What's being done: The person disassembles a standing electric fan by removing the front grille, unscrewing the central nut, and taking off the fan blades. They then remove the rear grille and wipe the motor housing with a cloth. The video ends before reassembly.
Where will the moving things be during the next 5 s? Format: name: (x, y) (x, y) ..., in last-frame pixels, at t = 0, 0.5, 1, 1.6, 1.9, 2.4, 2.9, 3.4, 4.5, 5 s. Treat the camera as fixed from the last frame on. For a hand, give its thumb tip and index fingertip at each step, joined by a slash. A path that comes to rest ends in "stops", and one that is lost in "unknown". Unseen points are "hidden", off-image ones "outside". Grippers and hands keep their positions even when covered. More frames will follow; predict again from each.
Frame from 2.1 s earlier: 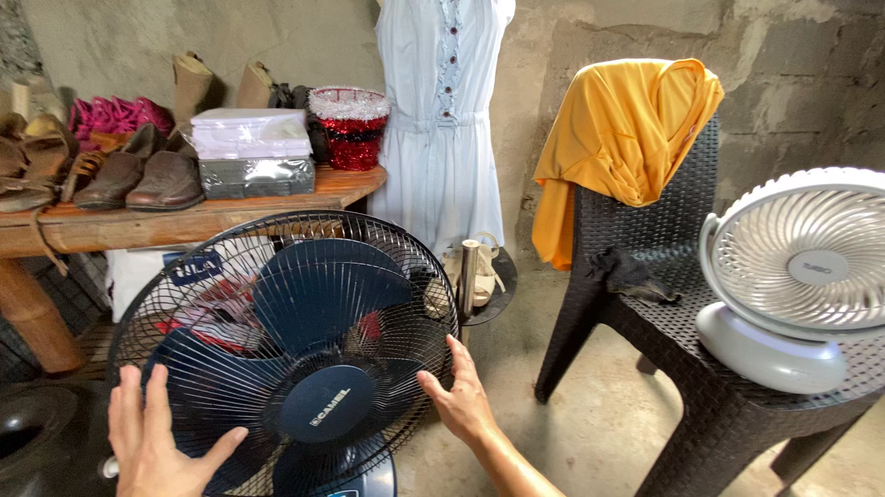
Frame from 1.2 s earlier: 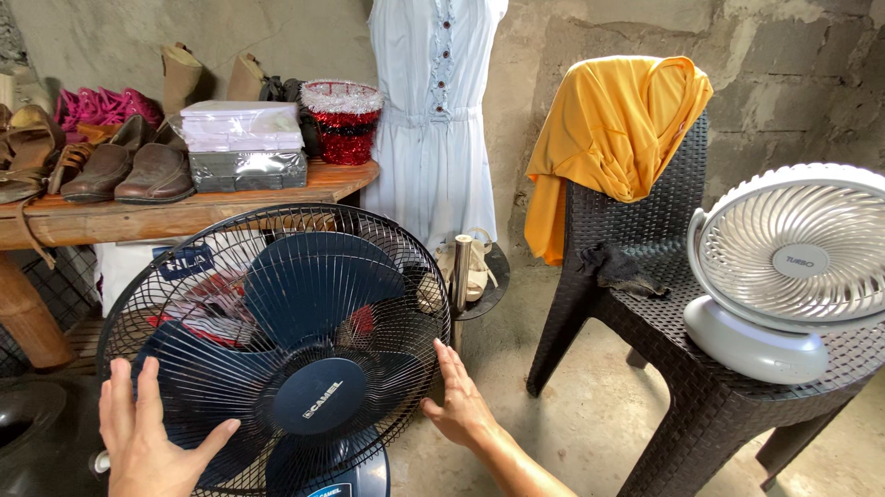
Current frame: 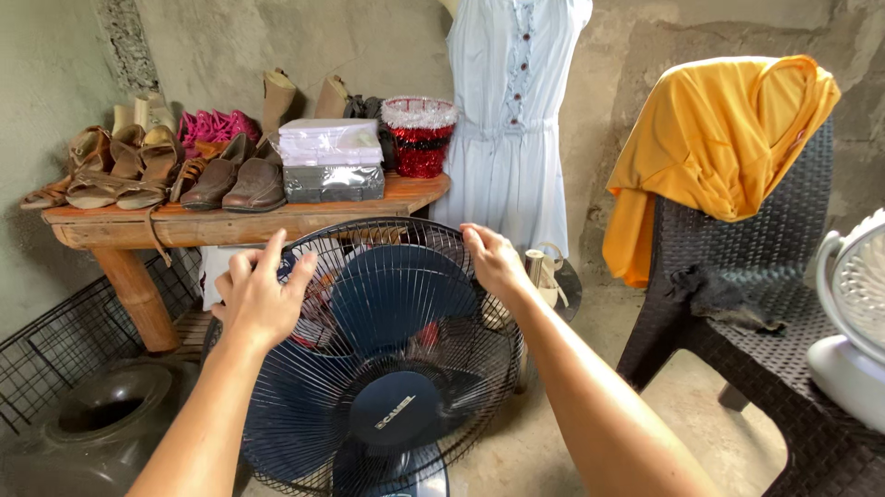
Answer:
left hand: (313, 261)/(281, 238) (311, 255)/(286, 249) (312, 258)/(290, 251) (333, 238)/(297, 245) (334, 227)/(332, 227) (273, 259)/(276, 249) (256, 276)/(263, 266) (259, 280)/(271, 267) (205, 368)/(209, 370) (201, 356)/(198, 375)
right hand: (463, 230)/(462, 225) (463, 226)/(471, 240) (452, 224)/(461, 236) (471, 234)/(460, 234) (473, 233)/(462, 233) (488, 252)/(482, 253) (521, 289)/(510, 295) (493, 254)/(487, 246) (528, 325)/(526, 328) (507, 276)/(513, 259)

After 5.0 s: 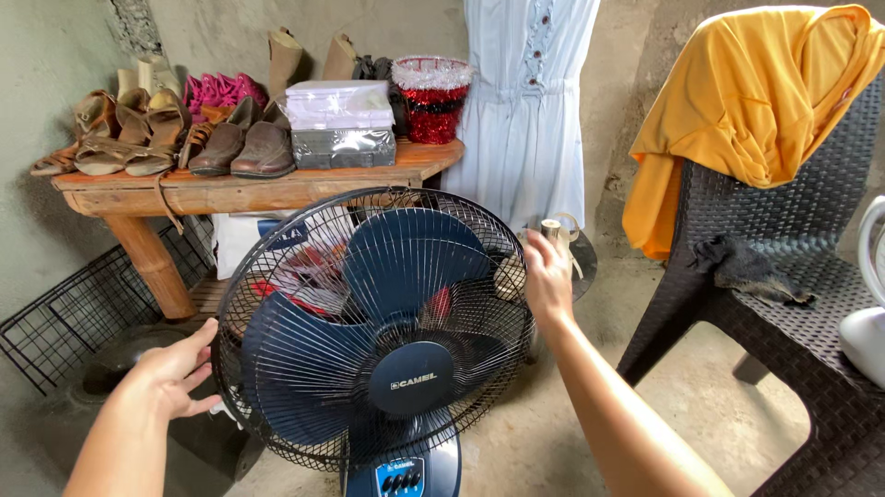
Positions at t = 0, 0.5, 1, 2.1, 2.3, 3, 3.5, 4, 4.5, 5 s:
black wire front fan grille: (380, 340) (383, 339) (385, 334) (372, 320) (369, 315) (364, 317) (356, 320) (359, 318) (361, 318) (356, 324)
left hand: (213, 325)/(212, 344) (218, 323)/(206, 329) (226, 397)/(252, 419) (283, 434)/(311, 441) (308, 443)/(321, 443) (325, 467)/(318, 462) (191, 390)/(218, 401) (225, 320)/(197, 309) (216, 321)/(195, 314) (207, 327)/(187, 322)
right hand: (525, 244)/(530, 227) (432, 279)/(470, 199) (504, 242)/(533, 232) (508, 281)/(524, 259) (509, 281)/(526, 258) (510, 289)/(527, 267) (540, 291)/(546, 277) (480, 390)/(461, 403) (465, 413)/(449, 415) (485, 392)/(478, 394)

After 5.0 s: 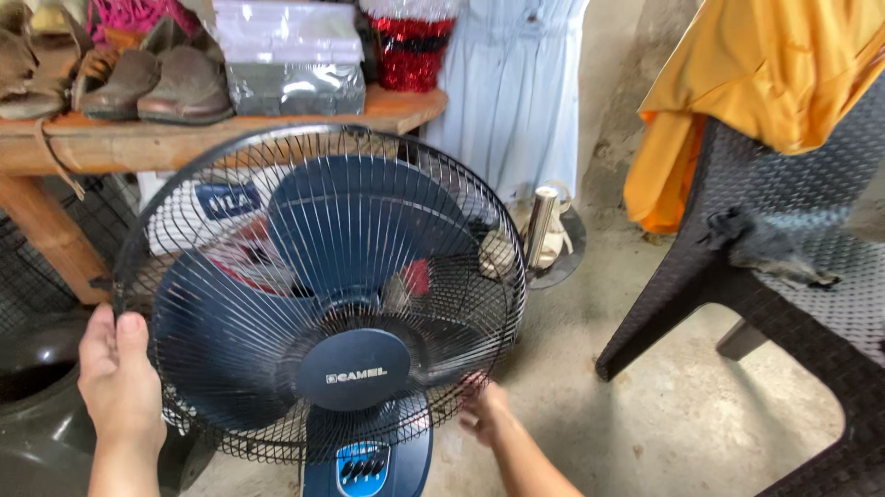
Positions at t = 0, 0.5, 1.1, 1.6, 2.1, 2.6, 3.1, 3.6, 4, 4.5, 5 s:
black wire front fan grille: (328, 308) (339, 318) (347, 323) (355, 319) (363, 322) (366, 324) (360, 309) (360, 306) (362, 310) (365, 312) (357, 307)
left hand: (133, 316)/(108, 309) (138, 316)/(134, 315) (170, 320)/(147, 323) (216, 338)/(149, 338) (210, 339)/(167, 353) (201, 343)/(147, 343) (157, 339)/(176, 361) (128, 346)/(166, 362) (186, 411)/(203, 408) (167, 396)/(202, 401) (181, 406)/(227, 440)
right hand: (473, 381)/(465, 382) (543, 266)/(517, 283) (545, 279)/(522, 290) (529, 236)/(521, 222) (403, 132)/(401, 133) (446, 159)/(466, 145) (528, 297)/(518, 303) (528, 300)/(519, 294) (525, 320)/(516, 316) (518, 329)/(507, 334) (515, 327)/(500, 346)

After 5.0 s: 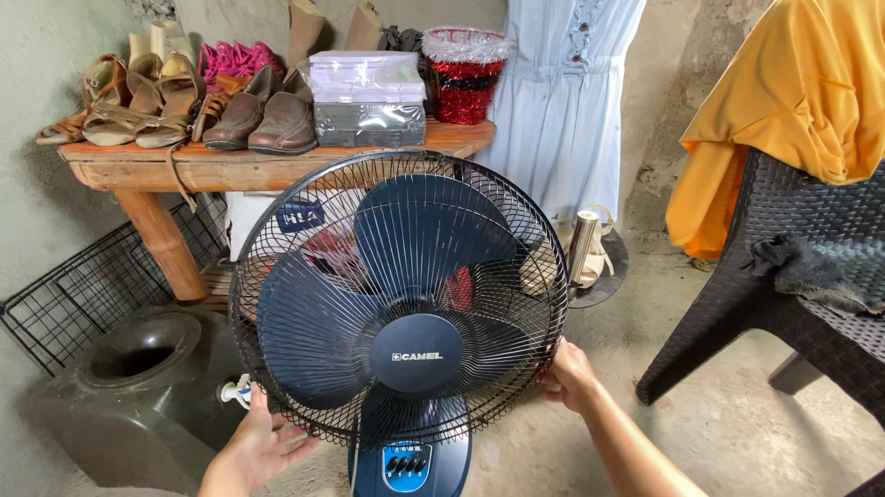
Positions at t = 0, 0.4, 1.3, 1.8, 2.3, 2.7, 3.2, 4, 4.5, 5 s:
black wire front fan grille: (404, 311) (401, 312) (406, 317) (399, 318) (390, 310) (385, 328) (369, 397) outside outside outside
left hand: (252, 391)/(287, 426) (255, 389)/(298, 427) (302, 418)/(319, 417) (277, 400)/(296, 401) (223, 373)/(254, 372) (185, 364)/(243, 361) (176, 403)/(217, 404) (205, 381)/(94, 415) (107, 427)/(67, 404) (132, 404)/(172, 364)
right hand: (553, 336)/(538, 355) (569, 328)/(542, 358) (573, 333)/(545, 366) (564, 323)/(541, 352) (573, 289)/(548, 293) (572, 280)/(556, 292) (538, 294)/(538, 317) (296, 485)/(287, 463) outside/(241, 467) (389, 335)/(378, 322)

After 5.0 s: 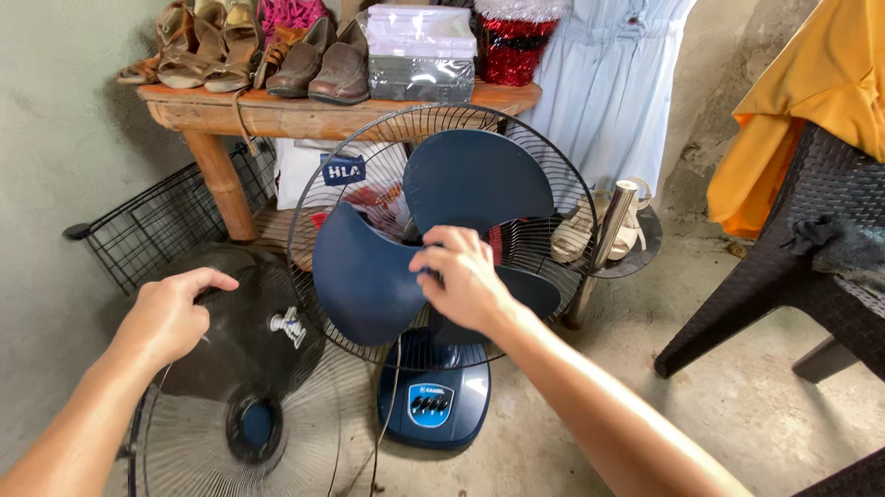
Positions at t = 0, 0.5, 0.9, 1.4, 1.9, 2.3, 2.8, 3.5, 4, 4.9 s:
black wire front fan grille: (241, 421) (259, 333) (251, 331) (243, 337) (219, 320) stops
blue three-blade fan propeller: (441, 265) (441, 265) (441, 265) (457, 262) (455, 260) (457, 262) (453, 259) (453, 261) (453, 257) (459, 245)
black central blade nut: (451, 264) (451, 264) (451, 264) (451, 264) (451, 264) (451, 264) (452, 260) (455, 261) (452, 257) (459, 244)
left hand: (190, 321)/(224, 291) (215, 278)/(242, 266) (185, 286)/(203, 286) (162, 315)/(173, 275) (256, 263)/(243, 252) (345, 295)/(308, 254) (334, 289)/(321, 289) (334, 292)/(325, 289) (337, 294)/(328, 295) (348, 288)/(341, 282)
right hand: (424, 281)/(414, 267) (414, 297)/(397, 273) (459, 291)/(470, 249) (500, 274)/(495, 260) (501, 261)/(494, 251) (500, 263)/(492, 239) (443, 279)/(454, 258) (443, 259)/(466, 263) (441, 260)/(460, 260) (449, 258)/(478, 257)

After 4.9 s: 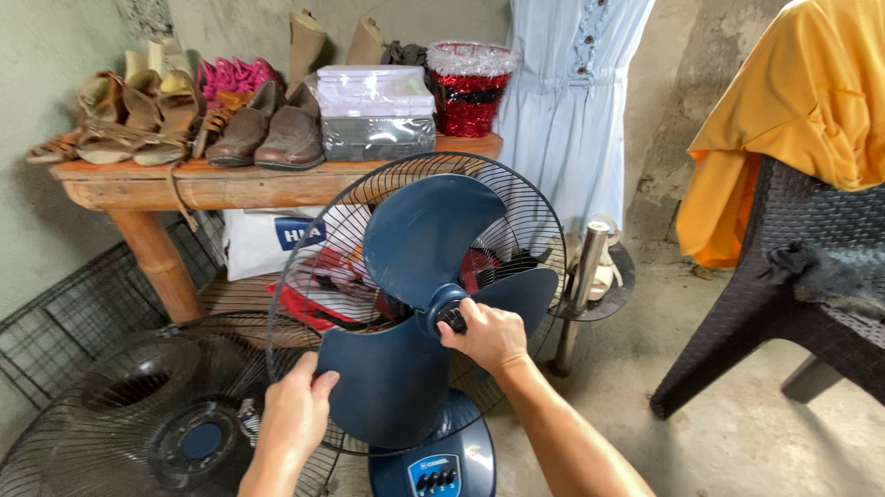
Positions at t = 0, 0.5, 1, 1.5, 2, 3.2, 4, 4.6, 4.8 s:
black central blade nut: (454, 318) (454, 322) (460, 321) (460, 327) (439, 322) (445, 327) (447, 328) (439, 334) (439, 329)
left hand: (333, 374)/(324, 368) (338, 379)/(328, 374) (350, 393)/(336, 381) (357, 395)/(342, 383) (294, 363)/(289, 334) (299, 372)/(284, 347) (309, 376)/(286, 350) stops
right hand: (440, 326)/(470, 321) (439, 324)/(468, 324) (451, 316)/(472, 323) (483, 312)/(466, 342) (437, 337)/(448, 313) (462, 332)/(458, 326) (437, 343)/(455, 318) (432, 338)/(446, 321) (449, 328)/(454, 345)

